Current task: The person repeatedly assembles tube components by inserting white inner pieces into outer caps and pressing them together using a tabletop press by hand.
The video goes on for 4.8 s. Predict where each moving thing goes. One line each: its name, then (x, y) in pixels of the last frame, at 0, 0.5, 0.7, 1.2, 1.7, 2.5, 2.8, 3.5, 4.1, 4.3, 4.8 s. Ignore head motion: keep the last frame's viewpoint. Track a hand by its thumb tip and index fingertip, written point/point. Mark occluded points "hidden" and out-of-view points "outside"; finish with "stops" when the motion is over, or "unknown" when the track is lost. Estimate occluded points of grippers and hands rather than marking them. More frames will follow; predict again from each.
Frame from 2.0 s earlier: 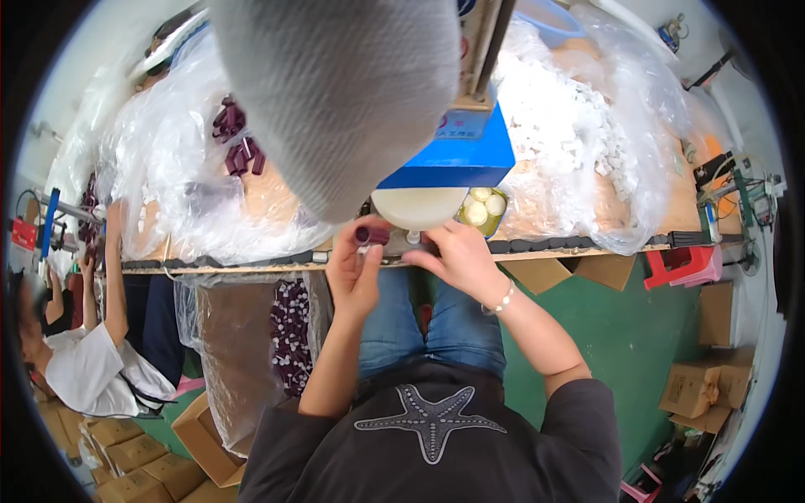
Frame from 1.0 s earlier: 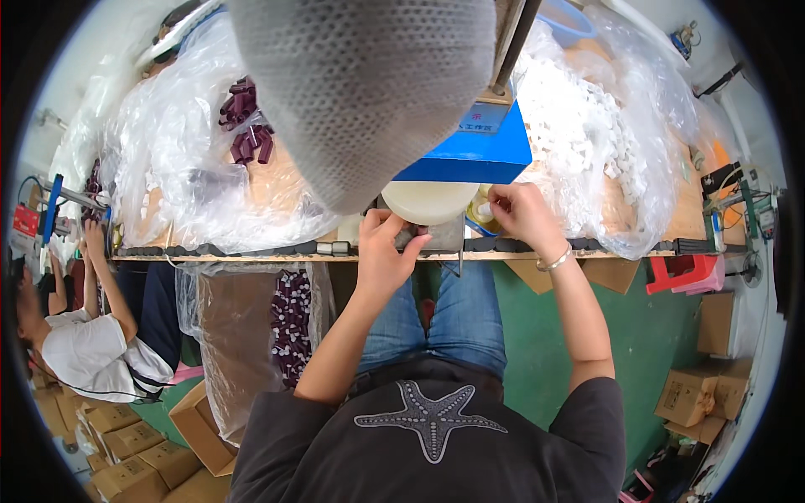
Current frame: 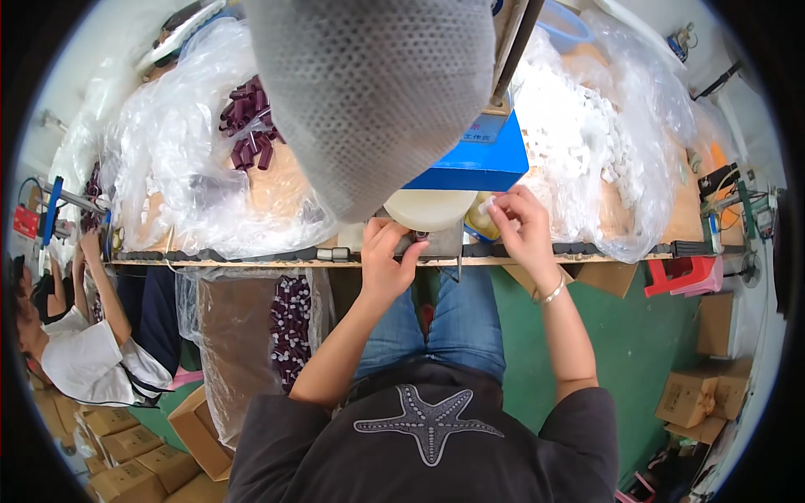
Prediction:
purple tube cap: (407, 240) (408, 243) (407, 243) (410, 243) (296, 301) hidden hidden hidden hidden hidden hidden
purple tube cap: hidden hidden hidden hidden hidden hidden hidden (389, 235) (407, 242) (411, 240) (414, 240)
white plastic insert: (487, 205) (441, 224) (421, 232) (420, 232) (304, 293) hidden hidden hidden hidden hidden hidden
white plastic insert: hidden hidden hidden hidden hidden hidden hidden hidden (493, 210) (499, 214) (497, 226)
left hand: (423, 244)/(417, 227) (419, 246)/(416, 227) (421, 247)/(415, 226) (421, 248)/(411, 221) (312, 305)/(303, 294) (299, 151)/(288, 143) (296, 152)/(285, 142) (410, 239)/(405, 222) (428, 242)/(422, 220) (423, 239)/(422, 215) (428, 237)/(422, 224)
right hand: (491, 213)/(491, 212) (422, 235)/(426, 223) (425, 244)/(431, 225) (539, 168)/(539, 161) (528, 172)/(525, 159) (419, 245)/(422, 234) (523, 158)/(524, 150) (516, 189)/(514, 176) (490, 219)/(487, 209) (504, 219)/(502, 204) (498, 232)/(501, 212)

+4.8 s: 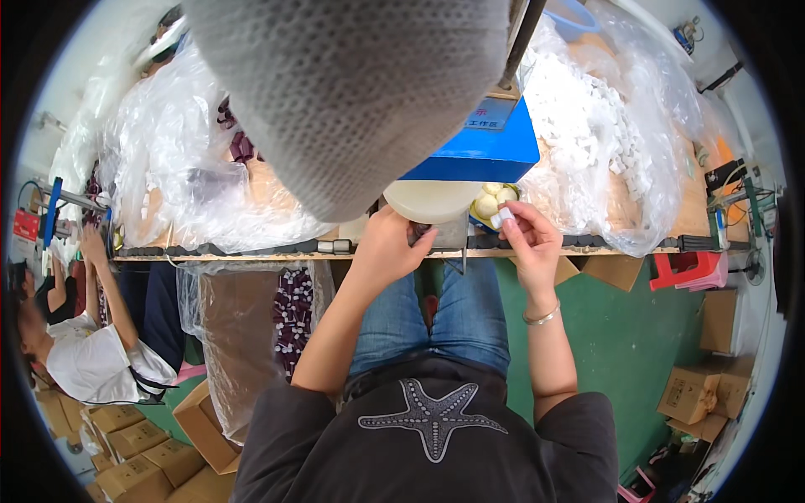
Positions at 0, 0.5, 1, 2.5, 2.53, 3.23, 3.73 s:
purple tube cap: (416, 231) (415, 230) (418, 229) hidden hidden (390, 235) hidden
white plastic insert: (502, 218) hidden hidden hidden hidden (401, 223) hidden
left hand: (431, 229)/(424, 216) (427, 235)/(427, 214) (423, 239)/(424, 214) (424, 250)/(407, 221) (421, 252)/(402, 223) (408, 238)/(401, 219) (282, 235)/(277, 235)
right hand: (503, 223)/(506, 203) (451, 217)/(459, 180) (435, 223)/(442, 189) (466, 245)/(485, 194) (480, 247)/(499, 202) (533, 130)/(533, 124) (530, 138)/(532, 131)

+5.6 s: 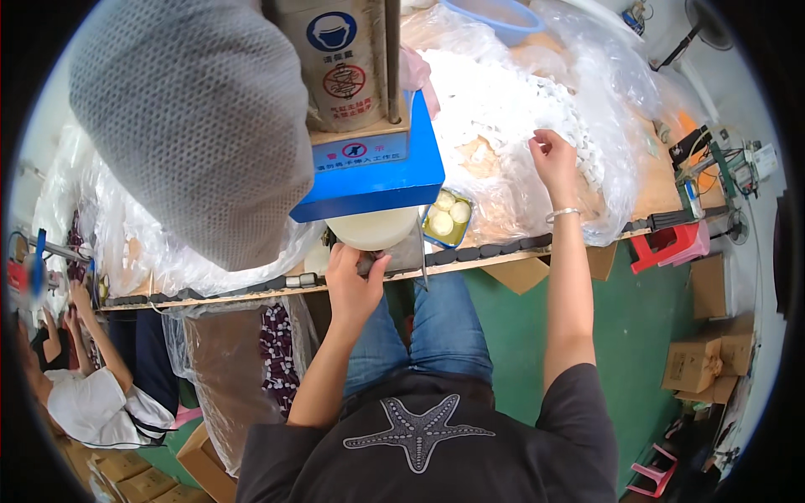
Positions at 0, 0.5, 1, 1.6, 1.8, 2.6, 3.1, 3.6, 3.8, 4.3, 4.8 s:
white plastic insert: hidden hidden hidden hidden hidden (447, 217) (447, 214) hidden hidden hidden (379, 248)
right hand: (530, 140)/(532, 132) (489, 113)/(496, 103) (446, 143)/(442, 117) (568, 164)/(568, 160) (570, 164)/(571, 159) (461, 215)/(460, 208) (453, 224)/(453, 216) (401, 232)/(401, 212) (393, 238)/(395, 211) (388, 247)/(387, 218) (382, 252)/(383, 230)

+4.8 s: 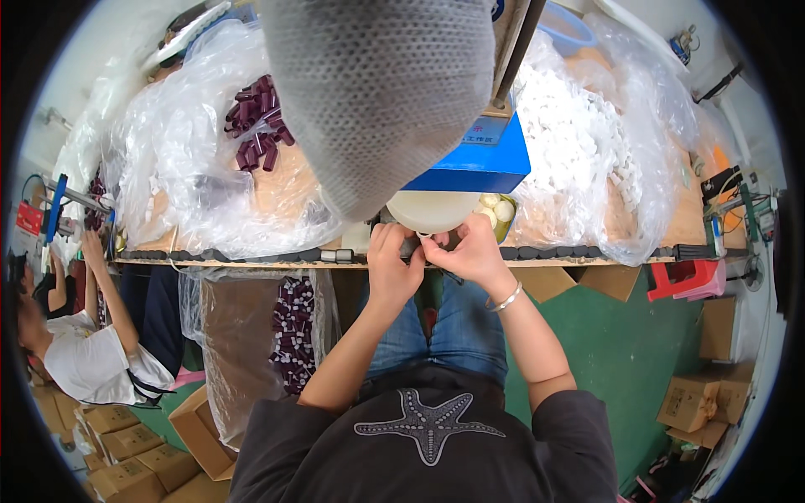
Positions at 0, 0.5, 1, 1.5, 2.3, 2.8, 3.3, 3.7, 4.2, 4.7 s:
purple tube cap: hidden hidden hidden hidden hidden hidden (371, 244) (390, 252) (367, 250) (449, 298)
white plastic insert: hidden hidden hidden hidden hidden hidden (582, 188) (525, 210) (562, 199) (541, 211)
small white inner piece: hidden hidden hidden (510, 200) (428, 239) stops
left hand: (422, 246)/(414, 235) (414, 261)/(394, 234) (416, 236)/(410, 216) (277, 347)/(266, 344) (323, 137)/(327, 126) (285, 210)/(283, 189) (379, 252)/(376, 228) (393, 262)/(384, 239) (374, 262)/(361, 242) (439, 306)/(454, 284)
right hand: (426, 240)/(429, 218) (504, 267)/(510, 236) (548, 192)/(549, 193) (505, 207)/(504, 196) (443, 248)/(451, 235) (612, 179)/(619, 175) (583, 191)/(586, 173) (521, 219)/(530, 211) (544, 194)/(550, 194) (500, 202)/(501, 192)

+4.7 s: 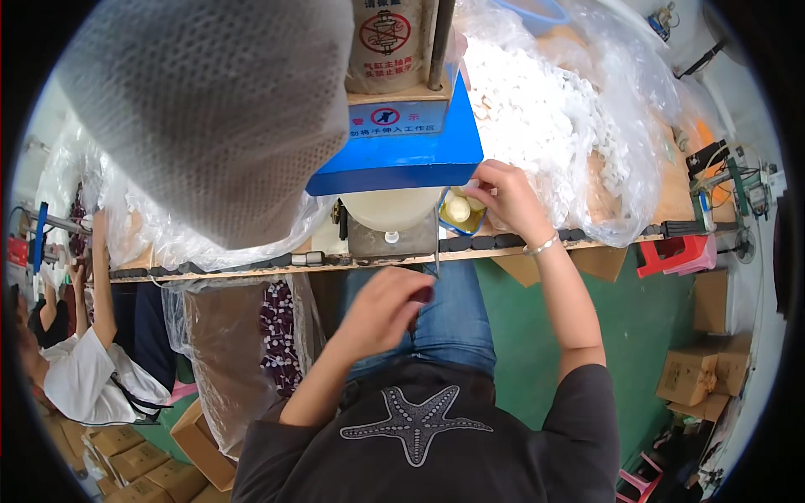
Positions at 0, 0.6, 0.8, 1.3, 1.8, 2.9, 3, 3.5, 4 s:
purple tube cap: (423, 294) (483, 264) (494, 254) hidden hidden (380, 241) (380, 244) (384, 237) (383, 235)
white plastic insert: (517, 196) (482, 218) (495, 212) (491, 169) (478, 201) (495, 212) (486, 217) (440, 214) hidden
blue tin with round sponges: (462, 210) (462, 210) (462, 210) (465, 193) stops
left hand: (413, 304)/(426, 279) (475, 278)/(486, 257) (481, 270)/(493, 245) (467, 259)/(468, 235) (482, 264)/(485, 239) (392, 241)/(386, 218) (395, 242)/(388, 221) (385, 241)/(395, 221) (387, 245)/(394, 220)
right hand: (472, 190)/(472, 179) (488, 219)/(493, 209) (496, 216)/(497, 207) (500, 173)/(505, 162) (490, 205)/(484, 195) (496, 223)/(497, 207) (487, 229)/(488, 208) (443, 227)/(436, 205) (418, 220)/(411, 199)

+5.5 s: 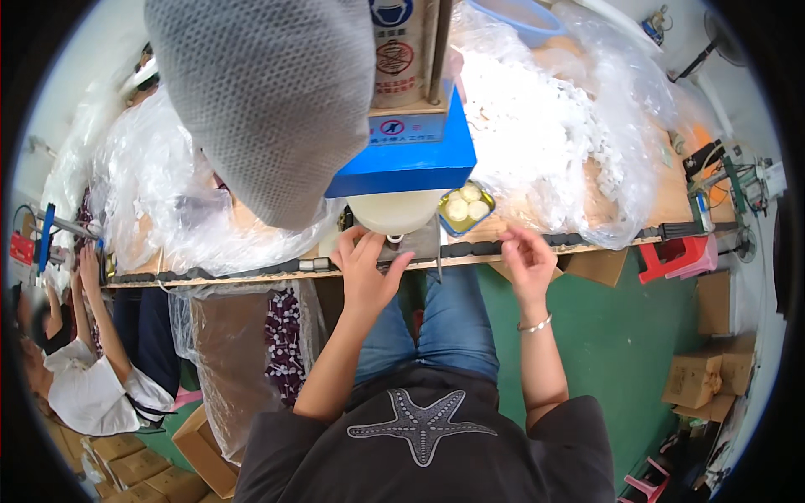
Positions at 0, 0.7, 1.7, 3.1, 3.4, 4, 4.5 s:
purple tube cap: hidden hidden (322, 246) (374, 253) (377, 251) stops
left hand: (403, 255)/(387, 231) (262, 347)/(252, 348) (330, 253)/(320, 229) (391, 249)/(389, 235) (396, 249)/(391, 235) stops
right hand: (500, 246)/(505, 226) (511, 174)/(503, 164) (396, 248)/(399, 230) (605, 185)/(605, 178) (601, 185)/(602, 177) (478, 206)/(478, 198) (397, 240)/(401, 229)

